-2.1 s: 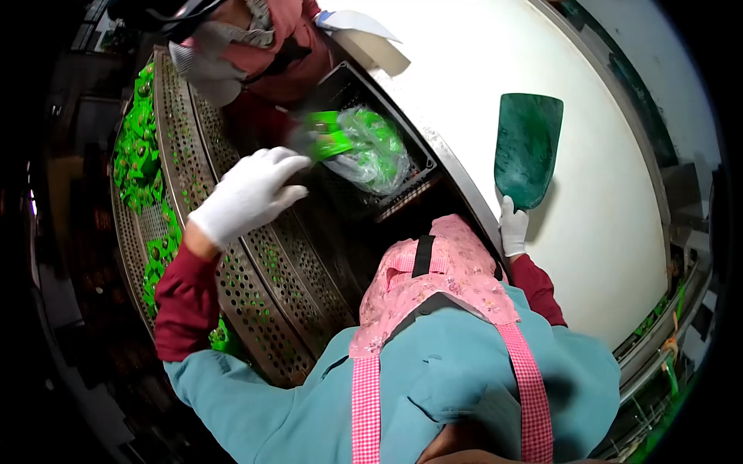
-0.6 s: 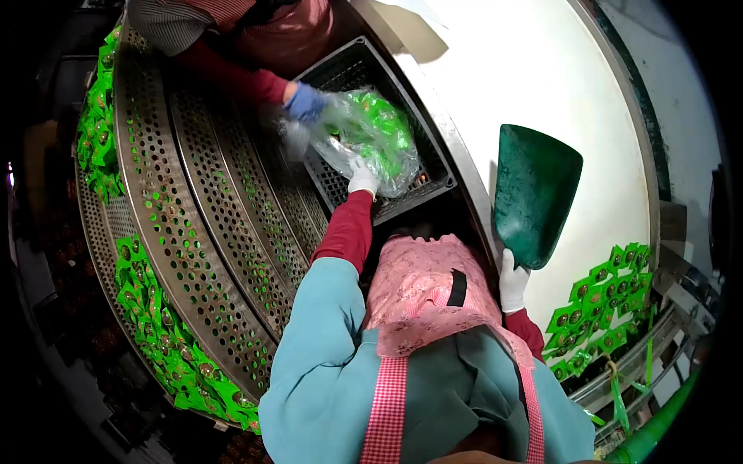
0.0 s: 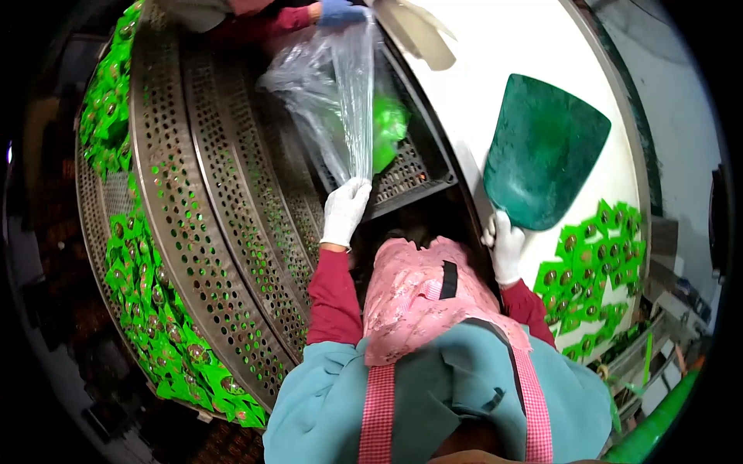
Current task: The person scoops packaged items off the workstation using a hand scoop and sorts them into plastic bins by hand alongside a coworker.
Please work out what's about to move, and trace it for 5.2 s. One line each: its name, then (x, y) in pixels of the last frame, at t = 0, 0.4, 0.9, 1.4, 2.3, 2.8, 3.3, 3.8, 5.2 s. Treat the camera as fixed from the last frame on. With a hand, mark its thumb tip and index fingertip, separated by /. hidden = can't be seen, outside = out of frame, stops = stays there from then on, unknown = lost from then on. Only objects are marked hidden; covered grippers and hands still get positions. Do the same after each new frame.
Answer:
dark green hand scoop: (543, 153) (601, 232) (591, 192) (591, 192) (591, 192) (591, 192) (591, 192) (591, 192) (603, 230)
clear plastic liner bag: (337, 107) (353, 116) (345, 123) (358, 137) (355, 130) (356, 137) (364, 129) (374, 128) (373, 124)
left hand: (367, 186)/(365, 185) (391, 209)/(381, 205) (414, 222)/(403, 225) (396, 196)/(364, 178) (371, 176)/(376, 180) (330, 224)/(337, 216) (308, 202)/(317, 193) (353, 205)/(333, 181) (497, 184)/(500, 176)
right hand: (500, 211)/(495, 230) (573, 229)/(563, 230) (339, 146)/(354, 120) (381, 260)/(386, 242) (446, 209)/(449, 202) (428, 209)/(425, 198) (439, 189)/(435, 188) (425, 184)/(432, 173) (606, 283)/(606, 277)

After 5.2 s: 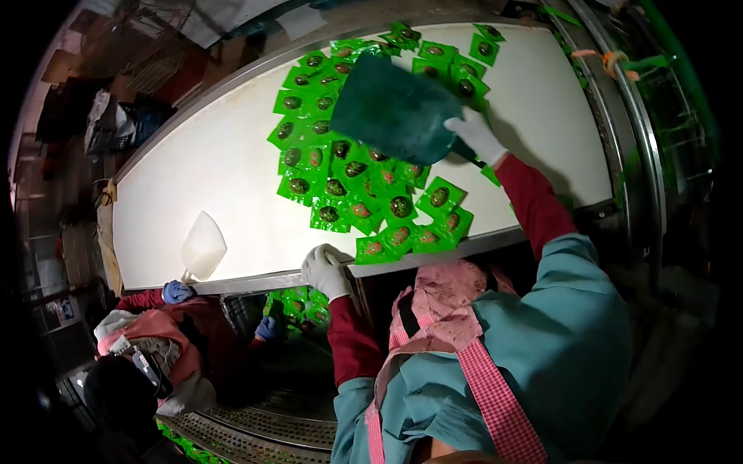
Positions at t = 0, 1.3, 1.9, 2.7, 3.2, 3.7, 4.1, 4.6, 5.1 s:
dark green hand scoop: (395, 110) (369, 173) (413, 57) (378, 115) (347, 33) (273, 146) (310, 250) (460, 187) (302, 237)
pile of green packets: (354, 168) (331, 156) (274, 176) (275, 181) (272, 193) (263, 220) (256, 239) (275, 234) (257, 231)
left hand: (329, 254)/(323, 247) (411, 254)/(391, 227) (289, 252)/(271, 243) (290, 252)/(278, 242) (287, 252)/(274, 243) (283, 251)/(259, 249) (269, 256)/(250, 257) (260, 234)/(240, 234) (244, 217)/(235, 221)
right hand: (448, 119)/(444, 115) (391, 224)/(419, 186) (436, 99)/(449, 79) (414, 131)/(426, 139) (378, 49)/(383, 54) (305, 161)/(301, 145) (347, 229)/(320, 215) (486, 189)/(497, 191) (289, 239)/(297, 243)

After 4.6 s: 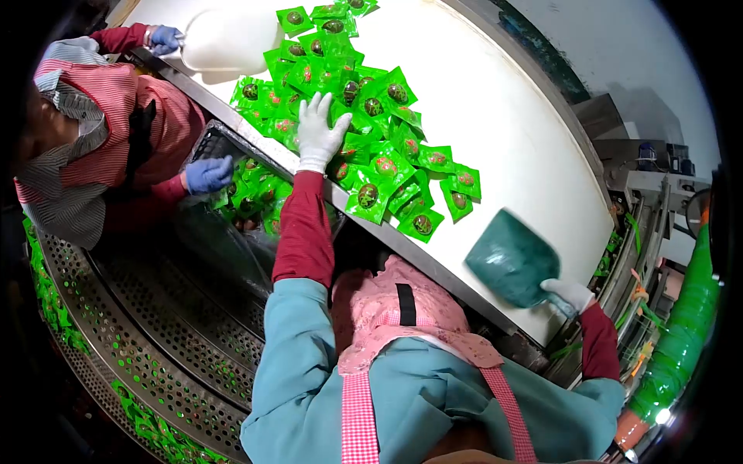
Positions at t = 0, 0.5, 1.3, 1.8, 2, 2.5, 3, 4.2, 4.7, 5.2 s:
dark green hand scoop: (513, 258) (369, 154) (425, 190) (143, 447) outside (117, 435) (78, 411) (324, 266) (394, 222) (418, 199)
pile of green packets: (360, 133) (346, 108) (385, 167) hidden outside (152, 454) (155, 422) (146, 445) stops
left hand: (350, 118)/(328, 94) (346, 86)/(326, 76) (407, 80)/(365, 57) unknown
right hand: (545, 285)/(543, 290) (376, 154)/(374, 164) (438, 200)/(435, 206) (144, 458)/(156, 446) outside/(140, 463) (133, 433)/(116, 420) (94, 407)/(61, 393) (383, 280)/(373, 266) (426, 259)/(422, 252) (433, 240)/(430, 243)

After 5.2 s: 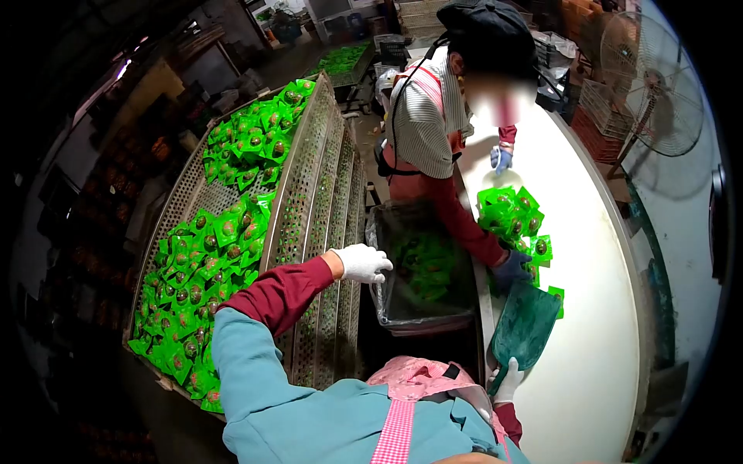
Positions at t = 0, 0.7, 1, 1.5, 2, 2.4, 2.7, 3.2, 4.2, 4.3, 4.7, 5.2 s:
dark green hand scoop: (525, 325) (526, 328) (527, 326) (525, 325) (580, 297) (520, 213) (509, 238) (589, 322) (451, 242) (381, 223) (211, 239) (221, 273)
small bunch of green packets: hidden hidden hidden (522, 255) (522, 255) (504, 226) (505, 266) (516, 276) (435, 238) (361, 224) (200, 276) hidden
left hand: (382, 281)/(387, 268) (381, 279)/(385, 267) (381, 278)/(390, 269) (387, 282)/(393, 269) (388, 292)/(394, 280) (383, 300)/(387, 289) (400, 280)/(403, 270) (510, 249)/(506, 231) (421, 331)/(423, 322) (415, 335)/(417, 328) (385, 330)/(389, 323) (387, 325)/(390, 318)
right hand: (514, 357)/(508, 361) (516, 357)/(508, 362) (516, 357)/(504, 365) (515, 356)/(506, 364) (562, 332)/(583, 328) (528, 245)/(537, 227) (525, 269)/(523, 245) (602, 354)/(599, 348) (487, 291)/(483, 291) (440, 273)/(436, 268) (267, 271)/(251, 249) (271, 289)/(253, 272)

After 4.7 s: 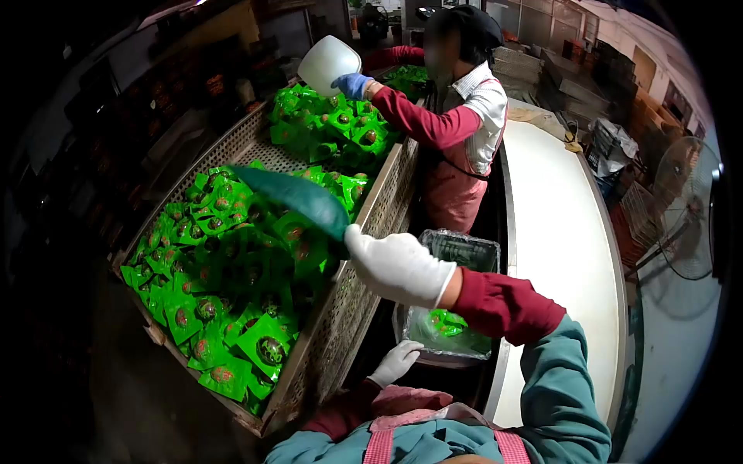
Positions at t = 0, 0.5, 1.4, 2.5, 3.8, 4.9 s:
dark green hand scoop: (296, 203) (293, 244) (298, 247) (298, 247) hidden (288, 248)
left hand: (417, 352)/(422, 347) (420, 348)/(425, 342) (440, 316)/(444, 309) (563, 310)/(559, 306) (596, 325)/(592, 320) (461, 352)/(462, 346)
right hand: (366, 265)/(358, 236) (361, 285)/(351, 262) (406, 376)/(408, 353) (455, 388)/(461, 380) outside/(508, 456) (343, 284)/(349, 255)

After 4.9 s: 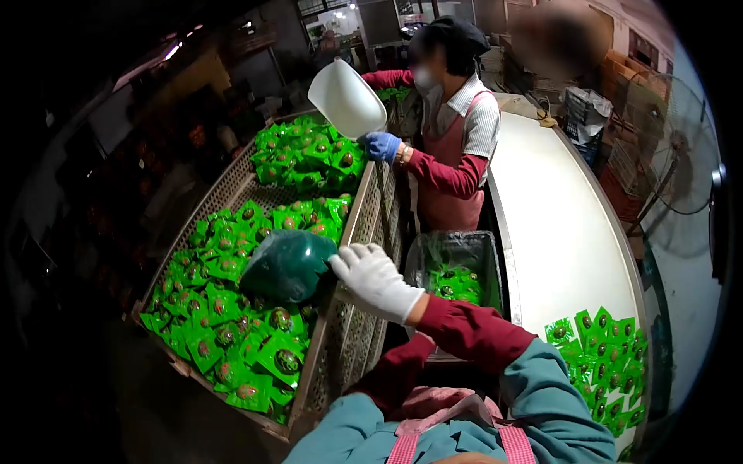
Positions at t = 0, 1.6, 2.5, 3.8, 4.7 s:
dark green hand scoop: (288, 267) outside (570, 349) (606, 388) (641, 334)
pile of green packets: (604, 365) (604, 365) (629, 345) (624, 312) (599, 294)
left hand: (471, 338)/(473, 333) (535, 328)/(530, 323) (544, 357)/(555, 343) (544, 350)/(553, 345) (549, 342)/(558, 333)
right hand: (339, 288)/(339, 261) outside (540, 385)/(553, 389) (581, 419)/(590, 425) (635, 366)/(638, 367)

